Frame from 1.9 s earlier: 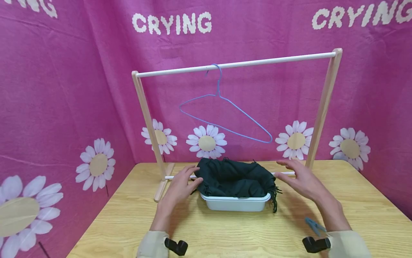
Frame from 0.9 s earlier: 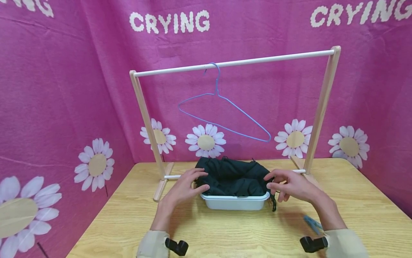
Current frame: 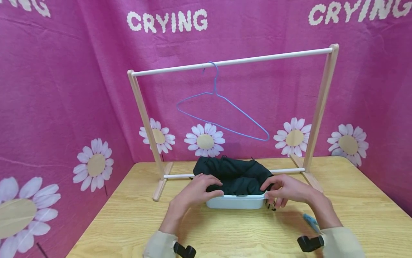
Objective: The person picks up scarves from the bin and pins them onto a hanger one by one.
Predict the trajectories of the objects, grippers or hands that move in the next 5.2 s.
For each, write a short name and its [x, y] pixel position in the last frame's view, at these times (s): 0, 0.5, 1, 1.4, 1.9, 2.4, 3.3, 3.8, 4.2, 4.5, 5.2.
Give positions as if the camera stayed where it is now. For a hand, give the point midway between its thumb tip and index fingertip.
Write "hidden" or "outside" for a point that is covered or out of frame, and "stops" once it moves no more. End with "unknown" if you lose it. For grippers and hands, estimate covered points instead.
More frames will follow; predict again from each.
left hand: [224, 187] [232, 188] [236, 186] [234, 185] [215, 165] [209, 163] [230, 179] [223, 172] [207, 160] [220, 166] [218, 171]

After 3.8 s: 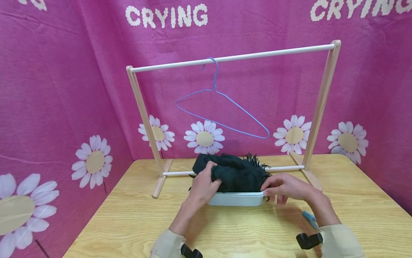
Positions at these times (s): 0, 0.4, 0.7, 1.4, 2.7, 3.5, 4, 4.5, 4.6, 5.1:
dark green fringed scarf: [233, 173] [229, 172] [232, 176] [231, 176] [215, 146] [200, 134] [193, 138] [193, 148] [193, 149] [194, 154]
left hand: [222, 170] [207, 158] [219, 163] [218, 168] [198, 118] [181, 97] [174, 99] [173, 110] [174, 111] [176, 117]
right hand: [263, 189] [264, 189] [264, 190] [265, 191] [262, 190] [261, 188] [262, 182] [265, 151] [266, 144] [261, 126]

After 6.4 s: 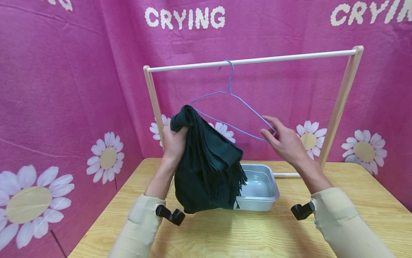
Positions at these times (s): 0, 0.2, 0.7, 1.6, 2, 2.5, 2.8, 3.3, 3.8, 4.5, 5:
dark green fringed scarf: [207, 162] [207, 163] [207, 164] [208, 164] [208, 165] [208, 165] [208, 165] [209, 164] [210, 165] [212, 165] [215, 169]
blue wire hanger: [230, 95] [229, 95] [228, 95] [228, 95] [229, 95] [228, 95] [232, 90] [237, 78] [218, 95] [204, 114] [214, 110]
left hand: [192, 125] [192, 124] [193, 124] [193, 128] [194, 128] [194, 129] [195, 127] [196, 127] [199, 128] [200, 126] [206, 125]
right hand: [261, 124] [261, 124] [262, 126] [259, 134] [261, 134] [261, 133] [265, 131] [272, 128] [267, 138] [262, 153] [268, 154]

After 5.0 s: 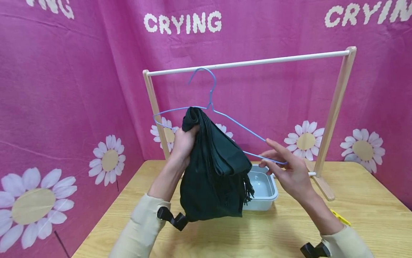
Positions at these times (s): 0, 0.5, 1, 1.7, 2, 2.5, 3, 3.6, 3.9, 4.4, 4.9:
dark green fringed scarf: [213, 168] [208, 168] [208, 171] [207, 185] [210, 185] [211, 185] [218, 183] [235, 182] [235, 181] [228, 180] [224, 183]
blue wire hanger: [210, 111] [197, 139] [198, 145] [203, 140] [210, 134] [210, 127] [219, 120] [218, 118] [220, 117] [224, 119] [218, 123]
left hand: [204, 126] [191, 124] [197, 128] [205, 146] [211, 148] [218, 163] [225, 160] [242, 161] [234, 159] [220, 161] [238, 160]
right hand: [265, 154] [259, 167] [262, 170] [264, 165] [269, 161] [272, 156] [278, 152] [279, 151] [282, 149] [287, 149] [283, 151]

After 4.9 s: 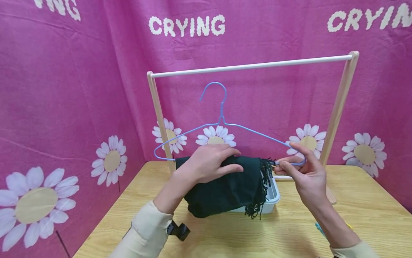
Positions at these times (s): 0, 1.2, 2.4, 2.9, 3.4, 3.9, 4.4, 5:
dark green fringed scarf: [227, 185] [234, 182] [241, 182] [240, 188] stops
blue wire hanger: [221, 125] [222, 120] [230, 119] [225, 126] [230, 125] [226, 119] stops
left hand: [241, 162] [244, 150] [182, 135] [183, 148] [183, 145] [179, 143] stops
right hand: [285, 153] [283, 151] [294, 148] [292, 151] [296, 151] [304, 160] [309, 192] [323, 218]

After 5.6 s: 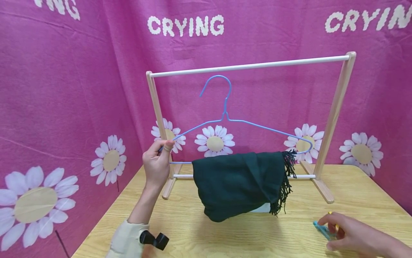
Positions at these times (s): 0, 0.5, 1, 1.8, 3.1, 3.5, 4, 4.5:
dark green fringed scarf: [241, 184] [241, 186] [241, 186] [242, 186] [255, 186] [263, 198] [268, 200] [271, 202]
blue wire hanger: [225, 122] [226, 123] [226, 123] [228, 125] [238, 97] [248, 112] [255, 114] [262, 118]
light blue clothespin: [323, 230] [324, 230] [324, 230] [319, 211] [286, 154] [275, 158] [255, 158] [240, 160]
left hand: [178, 143] [179, 144] [178, 144] [179, 145] [178, 127] [186, 134] [191, 136] [196, 138]
right hand: [320, 229] [323, 228] [325, 229] [321, 210] [304, 154] [289, 156] [263, 153] [246, 153]

